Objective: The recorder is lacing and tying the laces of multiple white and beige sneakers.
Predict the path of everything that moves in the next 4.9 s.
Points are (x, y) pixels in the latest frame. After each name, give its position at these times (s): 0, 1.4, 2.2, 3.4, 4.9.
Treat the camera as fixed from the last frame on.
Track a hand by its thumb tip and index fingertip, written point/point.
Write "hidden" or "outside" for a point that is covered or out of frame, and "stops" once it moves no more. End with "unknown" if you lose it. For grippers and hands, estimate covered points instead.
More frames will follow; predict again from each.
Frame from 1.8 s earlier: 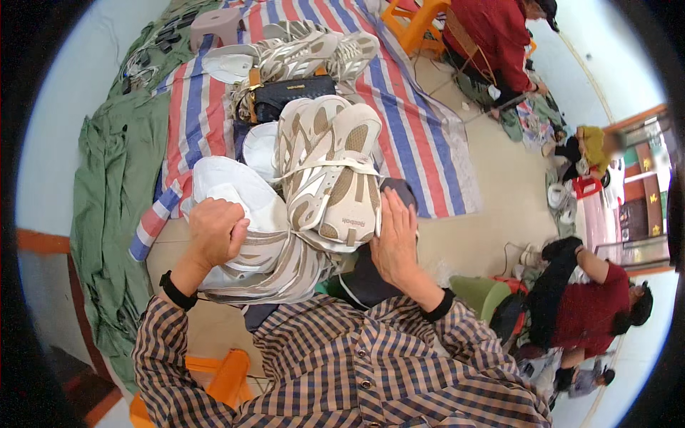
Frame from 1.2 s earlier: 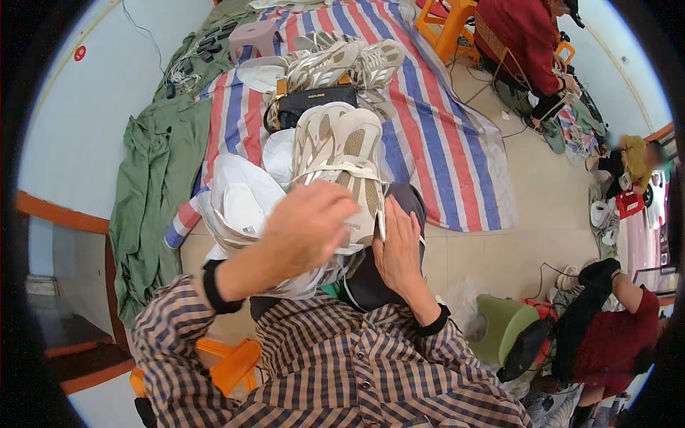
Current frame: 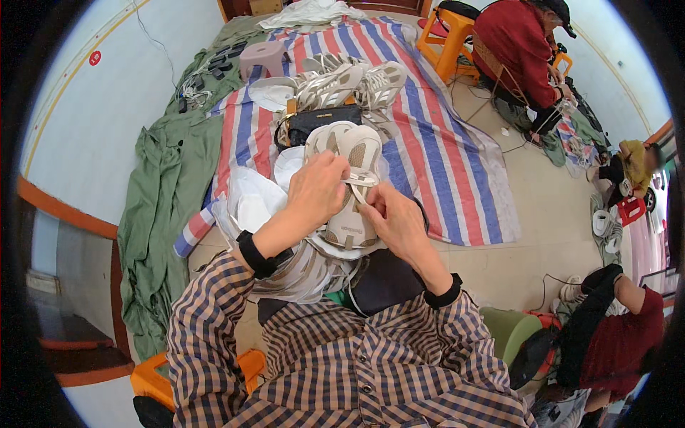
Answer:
white flat shoelace: (359, 180) (360, 186) (375, 180) (362, 184) (347, 188)
left hand: (342, 184)/(344, 173) (299, 237)/(298, 229) (157, 318)/(159, 316) (312, 265)/(314, 256) (353, 235)/(358, 227)
right hand: (364, 209)/(376, 205) (474, 245)/(465, 233) (510, 315)/(511, 308) (392, 192)/(389, 186) (364, 187)/(366, 182)

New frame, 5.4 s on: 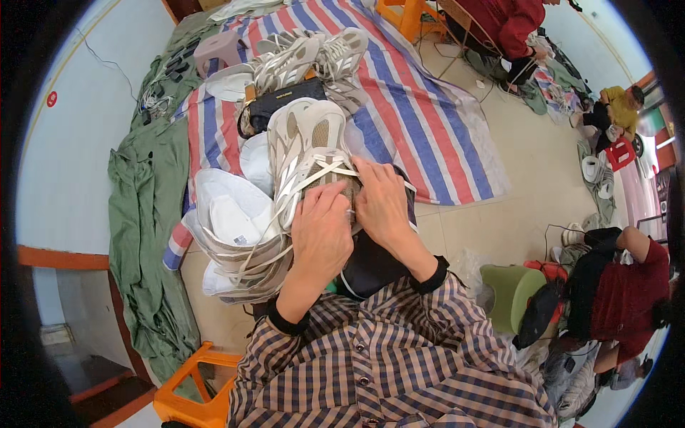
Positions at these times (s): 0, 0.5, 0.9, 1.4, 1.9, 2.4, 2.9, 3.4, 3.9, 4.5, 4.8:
left hand: (342, 215)/(346, 201) (345, 215)/(345, 205) (354, 192)/(341, 185) (363, 235)/(354, 234) (312, 247)/(315, 254) (284, 160)/(280, 165) (301, 166)/(296, 171) (301, 184)/(299, 178) (288, 183)/(301, 145) (289, 180)/(289, 162) (297, 182)/(299, 166)
right hand: (364, 192)/(358, 159) (377, 190)/(362, 167) (373, 197)/(363, 172) (373, 200)/(364, 165) (368, 205)/(355, 171) (379, 197)/(365, 165) (376, 200)/(362, 166) (368, 201)/(358, 171) (348, 192)/(352, 163) (356, 208)/(353, 173) (322, 206)/(310, 194)

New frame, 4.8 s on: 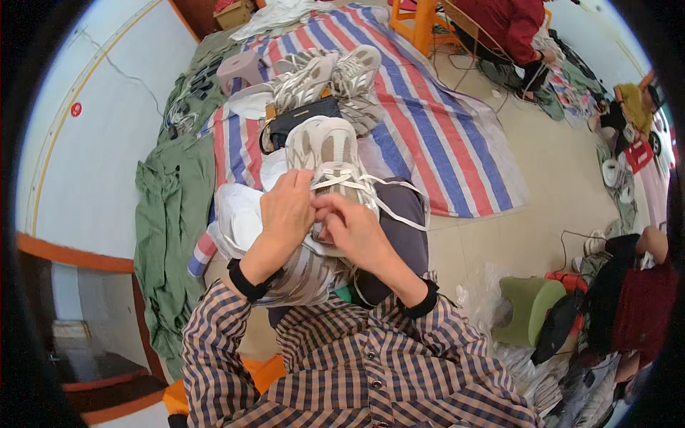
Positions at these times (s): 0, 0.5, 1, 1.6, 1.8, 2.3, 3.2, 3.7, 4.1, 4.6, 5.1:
white flat shoelace: (345, 180) (339, 179) (338, 179) (344, 191) (333, 189) (339, 185) (329, 184) (334, 180) (336, 181) (338, 182) (346, 183)
left hand: (308, 194)/(309, 179) (309, 194)/(313, 182) (313, 200)/(313, 174) (306, 204)/(315, 185) (308, 204)/(309, 185) (301, 225)/(293, 214) (351, 266)/(364, 250) (359, 288)/(355, 286) (363, 252)/(363, 242) stops
right hand: (329, 215)/(319, 204) (323, 191)/(324, 203) (330, 248)/(332, 259) (334, 219)/(337, 225) (344, 298)/(352, 299) (377, 259)/(373, 275) (375, 267)/(370, 283) (377, 259)/(375, 258) (385, 229)/(380, 218) (381, 221)/(386, 208) (382, 225)/(384, 212)

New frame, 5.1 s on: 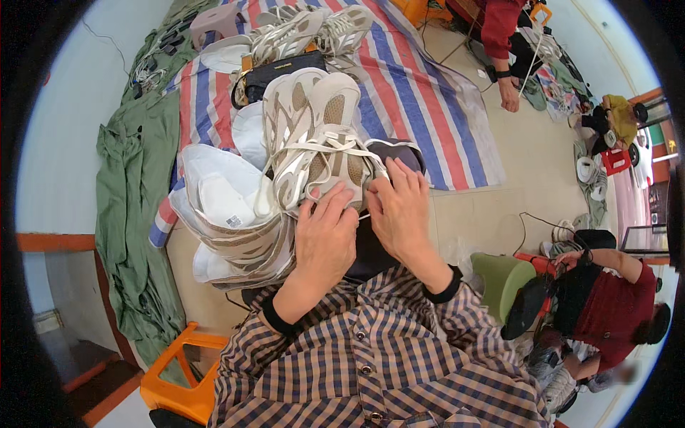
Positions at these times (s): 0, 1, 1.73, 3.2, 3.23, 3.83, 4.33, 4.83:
white flat shoelace: (337, 148) (332, 144) (350, 146) (324, 143) (323, 144) (301, 169) (287, 238) (285, 195)
white and beige sneaker upper: (338, 144) (334, 143) (344, 149) (331, 154) (331, 155) (323, 154) (323, 154) (311, 149)
left hand: (350, 221)/(350, 218) (353, 219)/(352, 214) (341, 211)/(343, 203) (332, 292)/(333, 294) (327, 294)/(329, 296) (261, 407)/(266, 411) unknown
right hand: (371, 196)/(375, 183) (375, 172)/(381, 173) (381, 184)/(377, 183) (387, 183)/(375, 180) (378, 180)/(369, 175) (343, 103)/(345, 97) (346, 127)/(343, 125) (333, 86)/(332, 79)

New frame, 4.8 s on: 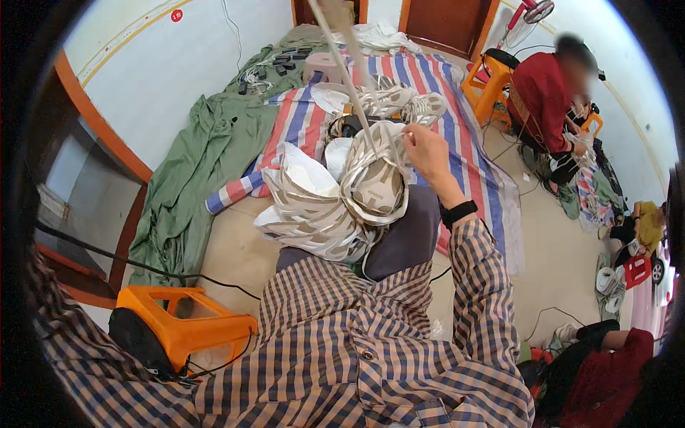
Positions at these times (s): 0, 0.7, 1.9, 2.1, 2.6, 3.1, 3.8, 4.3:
white flat shoelace: (375, 150) (381, 145) (394, 154) (397, 159) (400, 163) (393, 164) (405, 172) (398, 173)
white and beige sneaker upper: (380, 171) (382, 169) (390, 172) (389, 172) (385, 170) (393, 169) stops
left hand: (71, 218)/(58, 166) (88, 182)/(85, 140) (157, 100)/(171, 69) (178, 99)/(192, 70) (251, 79)/(263, 60) (371, 168)/(375, 156) (394, 154)/(396, 147) (385, 163)/(384, 162)
right hand: (407, 136)/(408, 132) (403, 147)/(402, 148) (367, 204)/(366, 170) (369, 205)/(365, 171) (387, 214)/(383, 207) (408, 191)/(409, 176) (401, 199)/(399, 188) (396, 204)/(394, 194)

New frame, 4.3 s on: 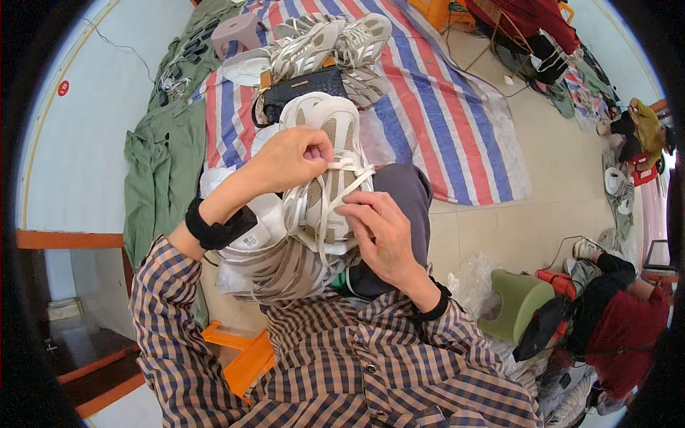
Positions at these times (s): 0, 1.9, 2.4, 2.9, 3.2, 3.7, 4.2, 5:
white flat shoelace: (345, 171) (338, 170) (353, 180) (353, 175) (342, 173) (329, 190) (347, 175) (342, 176)
left hand: (322, 163)/(321, 159) (310, 165)/(312, 155) (328, 176)/(328, 163) (339, 212)/(344, 197) (315, 265)/(325, 250) (189, 271)/(192, 260) (129, 258)/(128, 250) (305, 212)/(308, 195)
right hand: (356, 216)/(347, 208) (334, 250)/(325, 246) (503, 222)/(491, 209) (417, 225)/(411, 207) (367, 170)/(368, 145) (367, 162)/(344, 130) (374, 158)/(363, 124) (376, 193)/(377, 164)

